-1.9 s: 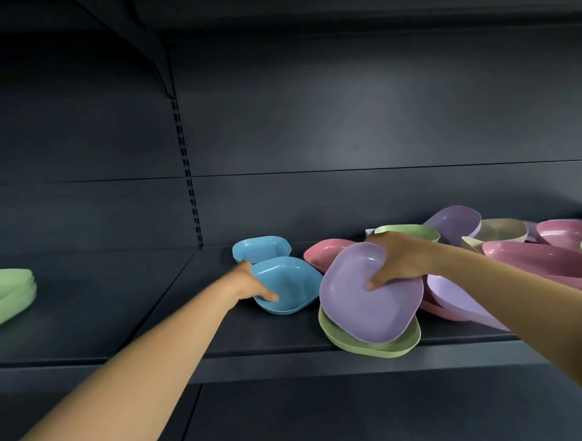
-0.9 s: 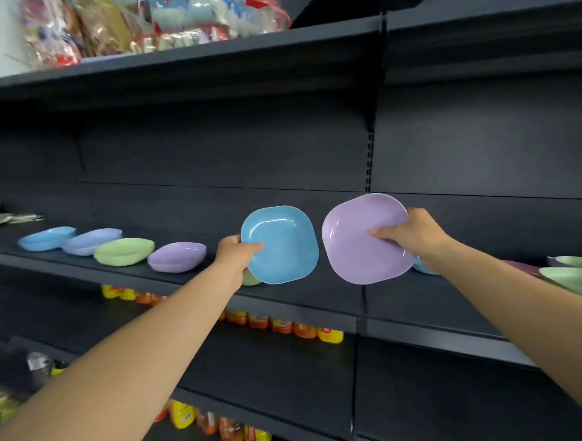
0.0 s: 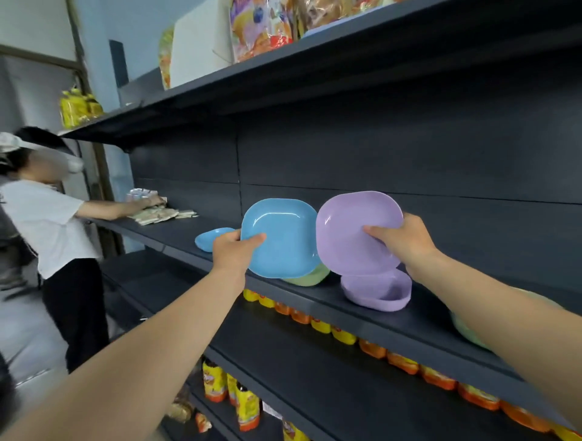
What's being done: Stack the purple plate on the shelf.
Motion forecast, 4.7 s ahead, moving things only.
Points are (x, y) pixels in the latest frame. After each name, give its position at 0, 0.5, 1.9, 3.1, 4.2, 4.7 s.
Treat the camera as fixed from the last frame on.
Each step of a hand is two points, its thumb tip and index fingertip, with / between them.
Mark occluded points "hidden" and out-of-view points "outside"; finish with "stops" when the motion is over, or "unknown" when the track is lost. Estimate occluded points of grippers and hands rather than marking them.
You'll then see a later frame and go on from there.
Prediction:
blue square plate: (281, 238) (239, 203) (220, 210) (224, 237) stops
purple square plate: (359, 233) (295, 206) (262, 225) (264, 228) (381, 271) (380, 283)
left hand: (263, 233)/(260, 231) (230, 202)/(228, 201) (218, 209)/(216, 207) (232, 212)/(235, 210) (361, 261)/(359, 259) (359, 276)/(369, 258)
right hand: (365, 223)/(375, 215) (295, 198)/(306, 195) (258, 220)/(270, 222) (263, 222)/(269, 222) (393, 266)/(405, 262) (398, 287)/(389, 275)

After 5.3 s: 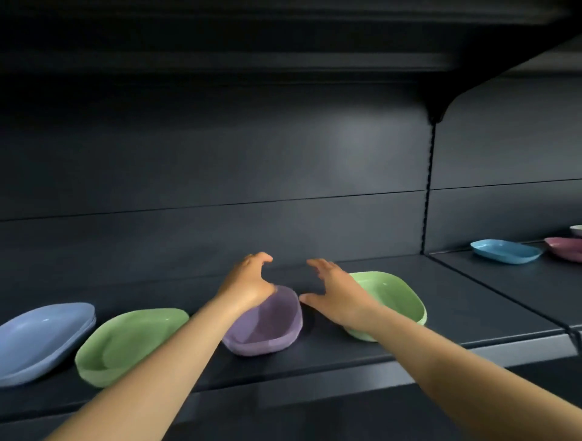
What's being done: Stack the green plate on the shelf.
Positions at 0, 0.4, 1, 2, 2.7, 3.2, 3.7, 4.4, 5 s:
green square plate: hidden outside outside outside outside (581, 277) (430, 319) (123, 271) (40, 282)
green square plate: hidden outside outside outside outside (565, 231) (438, 251) (207, 243) (144, 326)
left hand: (271, 284)/(270, 254) (471, 266)/(447, 237) outside outside outside (539, 287)/(522, 275) (388, 321)/(372, 313) (111, 265)/(93, 266) (41, 286)/(25, 283)
right hand: (299, 294)/(308, 257) (518, 280)/(499, 239) outside outside outside outside/(561, 228) (454, 254)/(438, 242) (222, 244)/(223, 232) (164, 330)/(175, 317)

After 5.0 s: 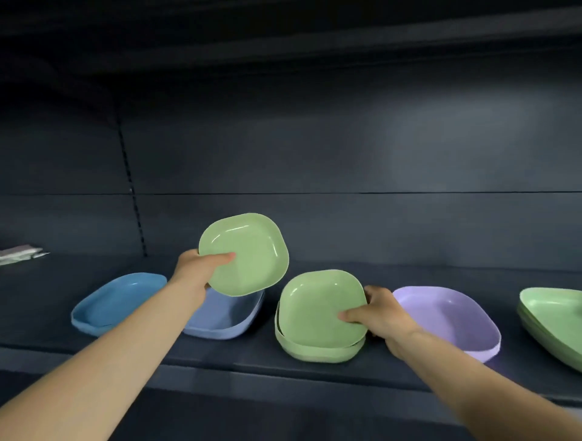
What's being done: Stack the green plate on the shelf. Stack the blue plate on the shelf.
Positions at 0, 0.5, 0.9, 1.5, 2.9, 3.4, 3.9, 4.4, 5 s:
green square plate: (244, 254) (293, 272) (315, 305) (321, 318) hidden hidden hidden hidden hidden
green square plate: (323, 308) (319, 326) hidden hidden hidden hidden hidden hidden hidden
left hand: (235, 256)/(224, 252) (284, 273)/(274, 265) (306, 300)/(298, 283) (308, 325)/(299, 283) outside outside outside outside outside
right hand: (338, 316)/(346, 304) (326, 317)/(355, 281) (324, 329)/(329, 294) (342, 338)/(348, 289) unknown

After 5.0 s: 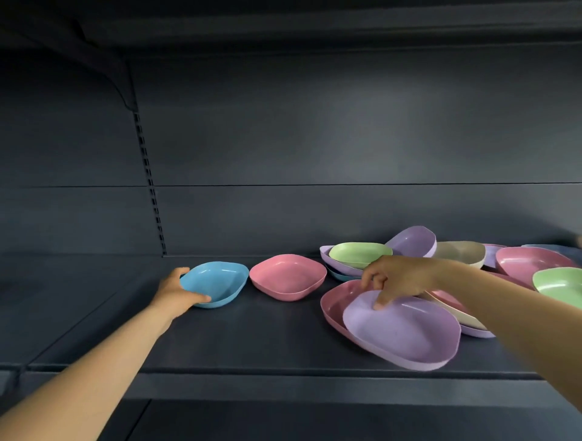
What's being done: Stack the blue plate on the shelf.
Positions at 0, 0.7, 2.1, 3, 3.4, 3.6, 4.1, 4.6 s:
blue square plate: (214, 284) (150, 267) outside outside outside outside outside outside
purple square plate: (401, 329) (286, 284) outside outside stops
left hand: (209, 300)/(191, 271) (140, 293)/(135, 283) outside outside outside outside outside outside
right hand: (374, 309)/(365, 297) (290, 262)/(288, 262) outside outside outside outside outside outside

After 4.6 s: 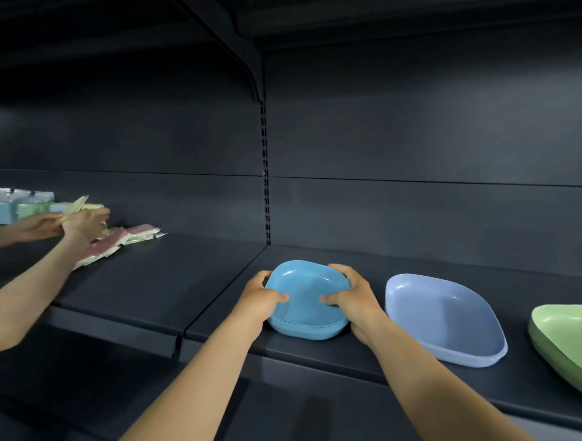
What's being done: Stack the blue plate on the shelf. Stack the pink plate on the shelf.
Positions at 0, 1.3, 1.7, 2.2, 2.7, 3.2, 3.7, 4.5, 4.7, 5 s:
blue square plate: (307, 296) (321, 290) stops
left hand: (286, 298)/(282, 278) outside unknown
right hand: (324, 304)/(322, 271) outside unknown

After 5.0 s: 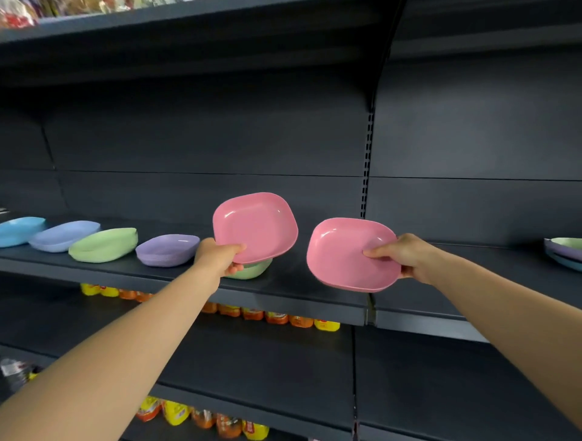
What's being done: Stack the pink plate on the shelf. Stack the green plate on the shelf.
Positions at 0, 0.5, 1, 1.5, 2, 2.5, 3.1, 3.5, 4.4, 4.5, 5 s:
pink square plate: (255, 227) (271, 213) (328, 237) (329, 260) (329, 269) (329, 272) (339, 274) (339, 274) hidden hidden hidden
pink square plate: (354, 254) (327, 265) (324, 275) (324, 275) (324, 275) (330, 287) hidden hidden hidden hidden hidden
green square plate: (567, 243) (567, 243) (567, 243) (567, 243) (567, 243) (567, 243) (567, 243) (567, 243) (577, 252) (572, 253) (551, 249)
left hand: (244, 246)/(233, 246) (262, 231)/(253, 231) (310, 249)/(304, 248) (313, 263)/(299, 260) (315, 279)/(306, 253) (313, 282)/(304, 252) (402, 241)/(389, 210) (574, 241)/(546, 211) outside/(547, 229) outside/(537, 231) (569, 262)/(539, 242)
right hand: (363, 257)/(374, 255) (336, 263)/(350, 269) (342, 235)/(344, 234) (342, 266)/(348, 256) (341, 278)/(353, 250) (343, 279)/(348, 261) (453, 262)/(449, 225) outside outside outside outside

